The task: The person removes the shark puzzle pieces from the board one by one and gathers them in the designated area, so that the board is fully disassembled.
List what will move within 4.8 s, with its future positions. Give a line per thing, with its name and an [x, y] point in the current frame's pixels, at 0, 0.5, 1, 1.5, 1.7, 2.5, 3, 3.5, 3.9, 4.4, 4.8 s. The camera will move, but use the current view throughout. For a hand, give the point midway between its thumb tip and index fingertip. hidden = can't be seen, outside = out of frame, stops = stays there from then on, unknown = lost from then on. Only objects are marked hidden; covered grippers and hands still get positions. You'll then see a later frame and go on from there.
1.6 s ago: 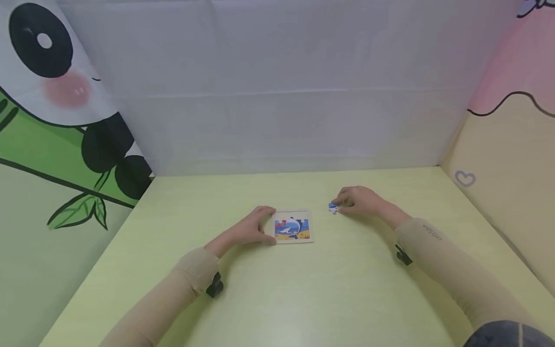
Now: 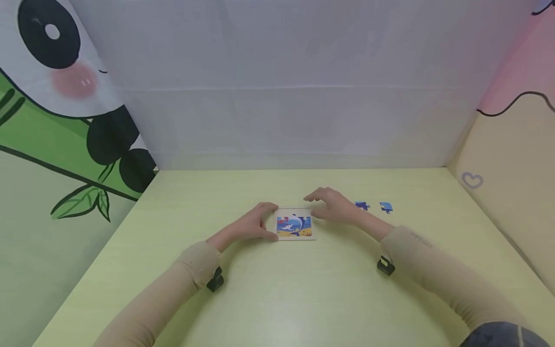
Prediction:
blue puzzle piece with dark curved stripe: [305, 223] [305, 223] [305, 223] [305, 222] [305, 222] [306, 222] [311, 220] [324, 225] [340, 229] [365, 232] [385, 228]
right hand: [300, 205] [295, 221] [297, 221] [296, 222] [297, 223] [297, 223] [304, 220] [317, 223] [333, 229] [357, 230] [377, 228]

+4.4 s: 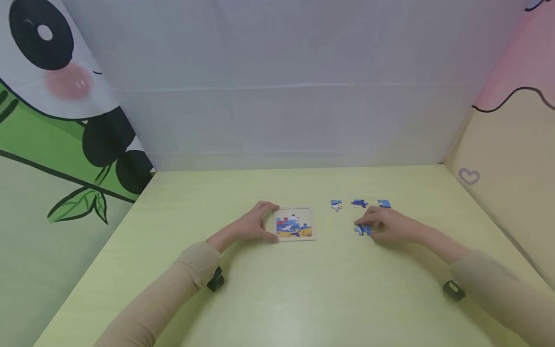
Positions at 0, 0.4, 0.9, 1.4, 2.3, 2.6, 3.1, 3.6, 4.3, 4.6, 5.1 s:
blue puzzle piece with dark curved stripe: [363, 229] [383, 225] [389, 224] stops
right hand: [356, 228] [375, 225] [381, 223] [382, 223] [383, 223] [382, 223] [374, 215] [343, 206] [296, 212] [288, 218] [287, 220]

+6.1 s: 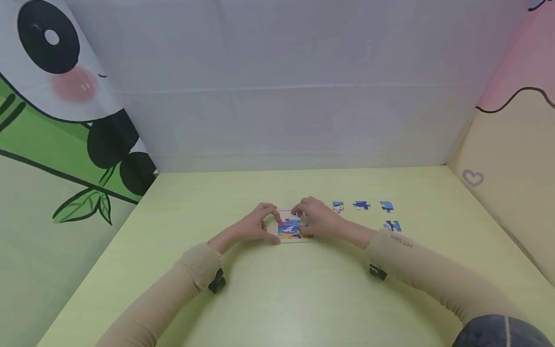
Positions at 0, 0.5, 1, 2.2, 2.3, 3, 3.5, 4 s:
light blue and white shark-body puzzle piece: [295, 227] [298, 224] [319, 225] [365, 231] stops
right hand: [288, 220] [292, 220] [311, 222] [358, 228] stops

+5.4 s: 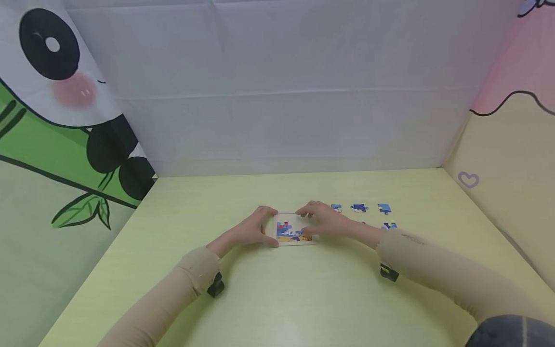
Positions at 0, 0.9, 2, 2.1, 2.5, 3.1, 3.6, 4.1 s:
blue puzzle piece with red patch: [284, 227] [283, 227] [284, 227] [284, 227] [284, 226] [298, 225] [314, 221] [326, 224]
right hand: [292, 222] [279, 226] [277, 226] [277, 226] [277, 225] [291, 223] [307, 221] [319, 225]

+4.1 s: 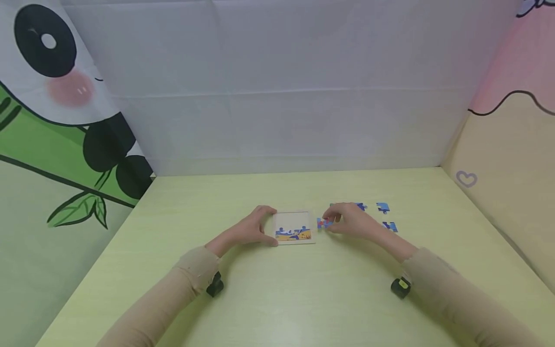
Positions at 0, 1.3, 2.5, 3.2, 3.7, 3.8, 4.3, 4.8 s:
blue puzzle piece with red patch: [325, 224] [340, 229] stops
right hand: [318, 224] [333, 230] [333, 231] [333, 231] [314, 220] [306, 222] [296, 233] [295, 235]

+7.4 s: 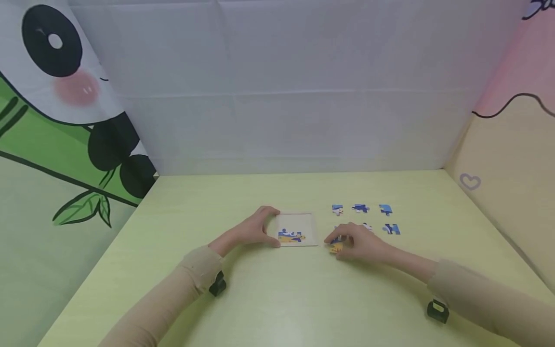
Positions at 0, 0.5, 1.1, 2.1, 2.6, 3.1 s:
orange and blue corner puzzle piece: [336, 248] [368, 262] [390, 263] [405, 258] stops
right hand: [322, 248] [354, 264] [377, 266] [393, 256] [391, 255] [380, 243]

